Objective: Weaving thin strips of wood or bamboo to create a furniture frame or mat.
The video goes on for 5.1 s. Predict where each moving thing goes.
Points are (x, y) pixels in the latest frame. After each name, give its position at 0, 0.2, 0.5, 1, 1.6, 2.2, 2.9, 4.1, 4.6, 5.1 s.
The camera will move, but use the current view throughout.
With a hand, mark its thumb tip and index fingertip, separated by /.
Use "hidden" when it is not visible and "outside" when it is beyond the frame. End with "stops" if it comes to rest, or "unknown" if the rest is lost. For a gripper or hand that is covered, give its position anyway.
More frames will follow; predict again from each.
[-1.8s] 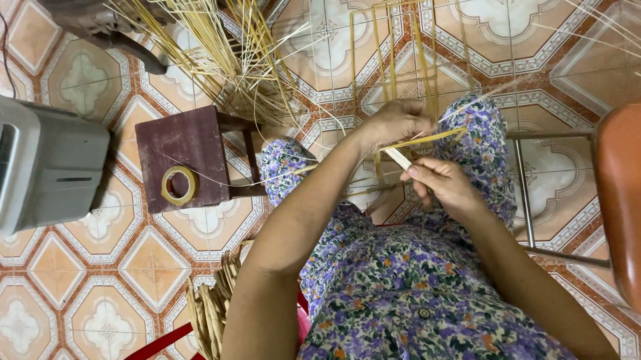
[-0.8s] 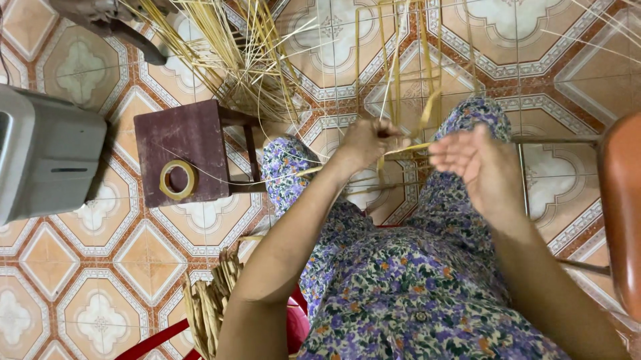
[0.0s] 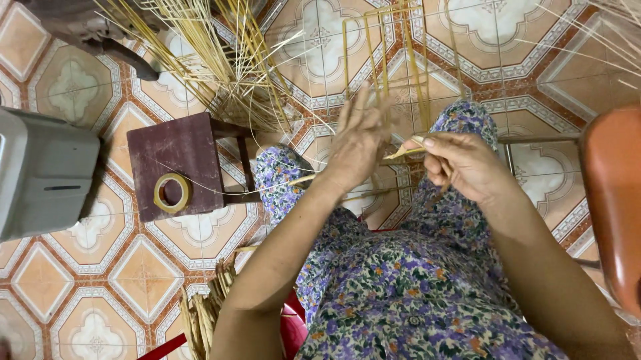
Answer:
flat tan wrapping strip: (409, 149) (426, 141) (425, 134) (426, 129) (422, 124) (421, 122) (420, 123) (423, 119) (426, 116) (449, 127)
left hand: (369, 142)/(403, 120) (386, 164)/(402, 155) (396, 155)/(396, 158) (387, 154)/(386, 164) (385, 155)/(385, 161) (387, 156)/(388, 155) (388, 155)/(389, 156) (389, 151)/(390, 153) (390, 149)/(392, 149) (404, 125)/(403, 114)
right hand: (430, 140)/(415, 145) (433, 129)/(414, 131) (429, 119)/(416, 129) outside outside outside outside unknown

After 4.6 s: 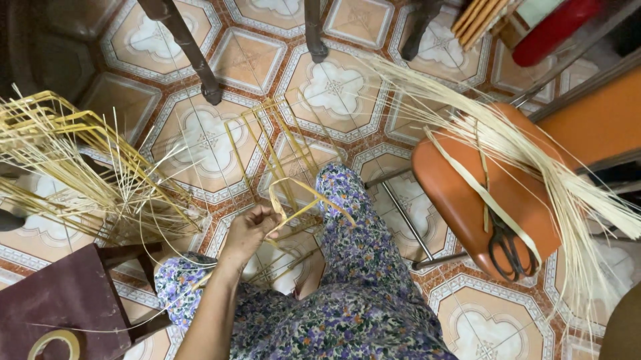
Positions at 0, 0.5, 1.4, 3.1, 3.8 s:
flat tan wrapping strip: (294, 181) (310, 186) hidden (277, 154) (277, 133)
thin pale rattan strand: hidden hidden (286, 202) (284, 225) (337, 167)
left hand: (278, 218)/(281, 218) (275, 198)/(272, 190) (256, 204)/(272, 192) (284, 167)/(289, 183) (281, 161)/(306, 160)

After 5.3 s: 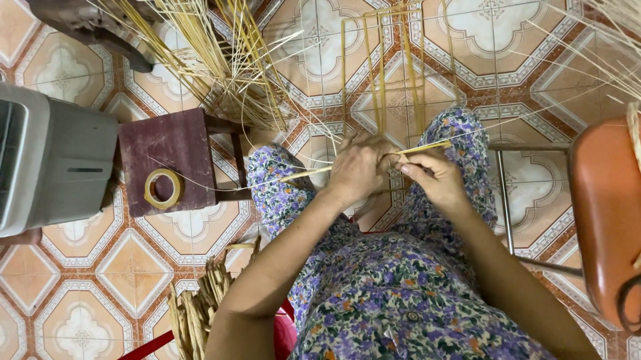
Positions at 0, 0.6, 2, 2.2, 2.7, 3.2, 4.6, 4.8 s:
flat tan wrapping strip: (399, 159) (435, 111) (443, 138) (454, 169) (424, 157) (412, 164) (414, 165) (418, 161)
thin pale rattan strand: (481, 128) (507, 117) (498, 128) (496, 127) (497, 129) (490, 127) (399, 102) (385, 78)
left hand: (393, 159)/(395, 157) (401, 166)/(401, 148) (411, 144)/(403, 139) (406, 144)/(404, 146) (416, 145)/(411, 155) (428, 137)/(425, 141) (416, 148)/(409, 148) (414, 146)/(405, 144)
right hand: (407, 168)/(405, 159) (436, 108)/(421, 114) (454, 162)/(440, 163) (476, 165)/(461, 166) (434, 176)/(429, 164) (422, 175)/(414, 177) (422, 167)/(423, 152) (423, 169)/(421, 164)

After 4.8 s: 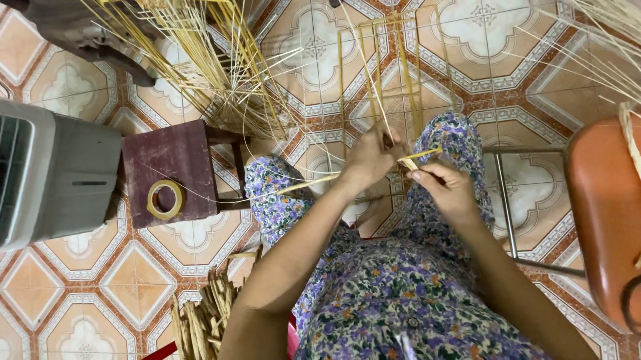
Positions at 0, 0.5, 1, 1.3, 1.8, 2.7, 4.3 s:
flat tan wrapping strip: (411, 165) (442, 98) (405, 171) (422, 172) (428, 148) hidden hidden
thin pale rattan strand: (373, 85) (362, 82) (372, 84) (348, 102) hidden hidden hidden
left hand: (405, 151)/(397, 149) (416, 156)/(401, 156) (408, 158)/(402, 149) (399, 158)/(373, 110) (408, 166)/(413, 166) (406, 160)/(406, 168) (406, 162)/(406, 165)
right hand: (416, 173)/(413, 167) (461, 128)/(442, 132) (415, 173)/(409, 169) (439, 179)/(433, 180) (464, 142)/(449, 144) outside unknown

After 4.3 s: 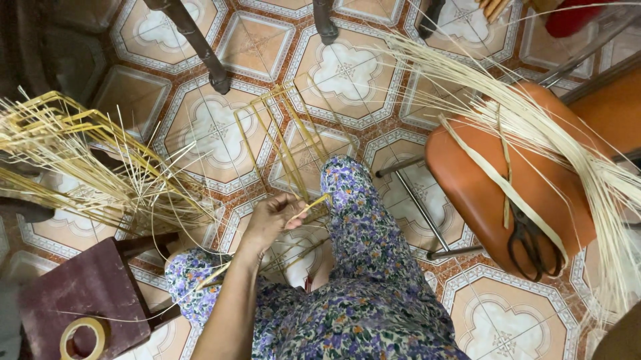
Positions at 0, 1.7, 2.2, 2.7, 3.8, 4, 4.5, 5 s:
thin pale rattan strand: hidden hidden (420, 164) (396, 181) hidden hidden hidden (310, 166)
bundle of pale rattan strands: (551, 135) (551, 135) (551, 135) (551, 107) (536, 102) (570, 84) (571, 167) (527, 184)
left hand: (301, 204)/(304, 205) (299, 197)/(283, 173) (339, 182)/(351, 175) (318, 197)/(341, 182) unknown

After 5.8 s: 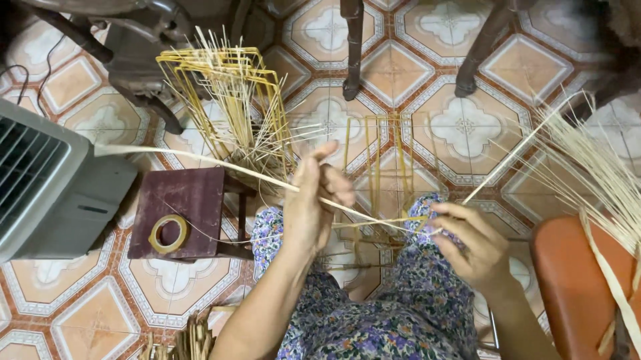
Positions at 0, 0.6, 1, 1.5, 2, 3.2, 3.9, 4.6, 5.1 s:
flat tan wrapping strip: hidden hidden hidden hidden hidden (407, 214) (404, 192) (433, 194) (430, 176)
thin pale rattan strand: (376, 220) (374, 253) (376, 270) (378, 290) (386, 274) (408, 219) (400, 129) (441, 158) (427, 168)
left hand: (324, 165)/(345, 149) (369, 188)/(389, 190) (359, 178)/(377, 186) (360, 175)/(377, 179) (344, 161)/(363, 169) (422, 215)/(397, 216) (406, 163)/(407, 162) (408, 215)/(421, 191) (396, 214)/(408, 216)
right hand: (440, 226)/(439, 221) (396, 222)/(383, 207) (397, 244)/(397, 214) (393, 270)/(384, 255) (395, 269)/(390, 272) (607, 210)/(602, 209) (412, 212)/(411, 210) (419, 213)/(418, 209) (428, 206)/(433, 188)

